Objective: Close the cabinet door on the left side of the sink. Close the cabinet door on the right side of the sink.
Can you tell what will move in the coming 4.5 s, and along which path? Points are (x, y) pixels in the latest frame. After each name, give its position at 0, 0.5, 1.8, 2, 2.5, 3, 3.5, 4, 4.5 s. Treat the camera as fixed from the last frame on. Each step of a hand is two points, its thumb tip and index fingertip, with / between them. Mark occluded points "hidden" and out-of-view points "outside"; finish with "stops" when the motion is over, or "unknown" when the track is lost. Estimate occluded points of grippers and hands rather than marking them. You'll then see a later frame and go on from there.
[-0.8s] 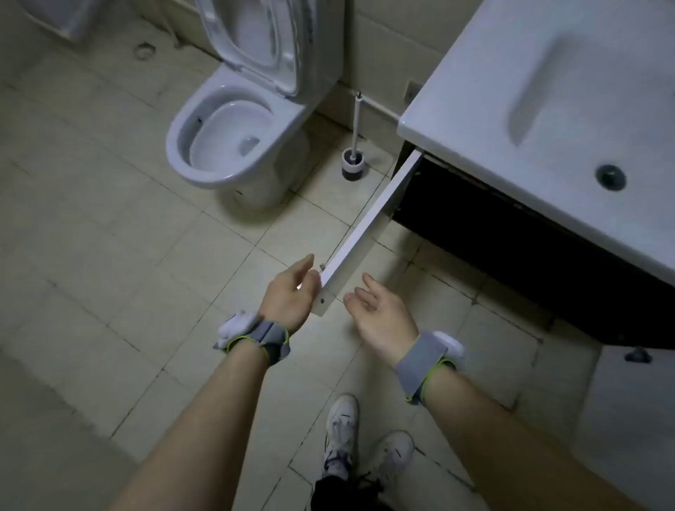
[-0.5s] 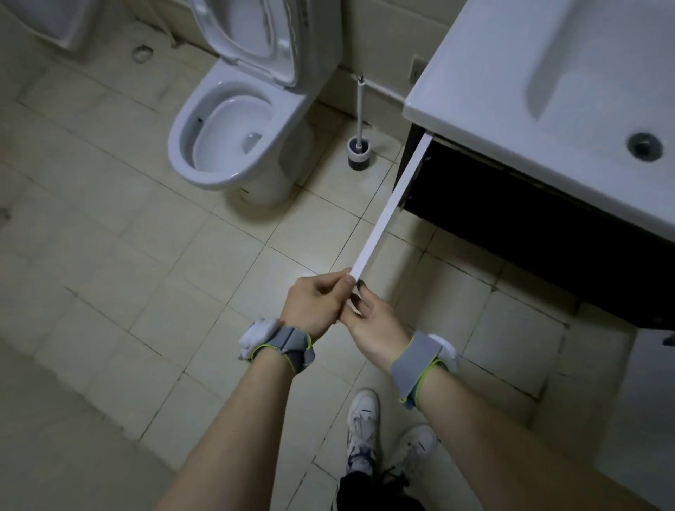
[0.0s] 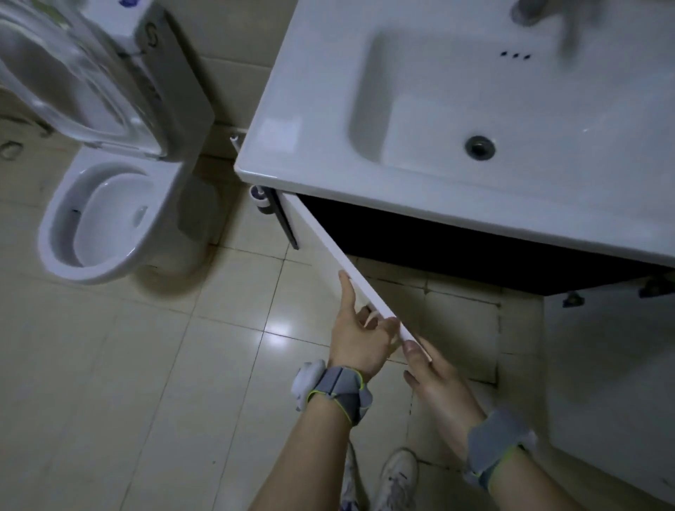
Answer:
white cabinet door with brass handle: (332, 276) (369, 245) (361, 235) stops
white cabinet door with metal hinges: (614, 385) (614, 385) (614, 385) (614, 385) (613, 363) (612, 360) (590, 299) (568, 276) (559, 279)
left hand: (393, 323)/(348, 270) (451, 244)/(382, 220) outside outside outside outside (558, 323)/(562, 322) (512, 241)/(496, 269) (493, 265)/(487, 242)
right hand: (404, 341)/(398, 324) (465, 245)/(451, 263) outside outside outside outside (547, 333)/(536, 329) (523, 244)/(505, 251) (519, 234)/(507, 240)

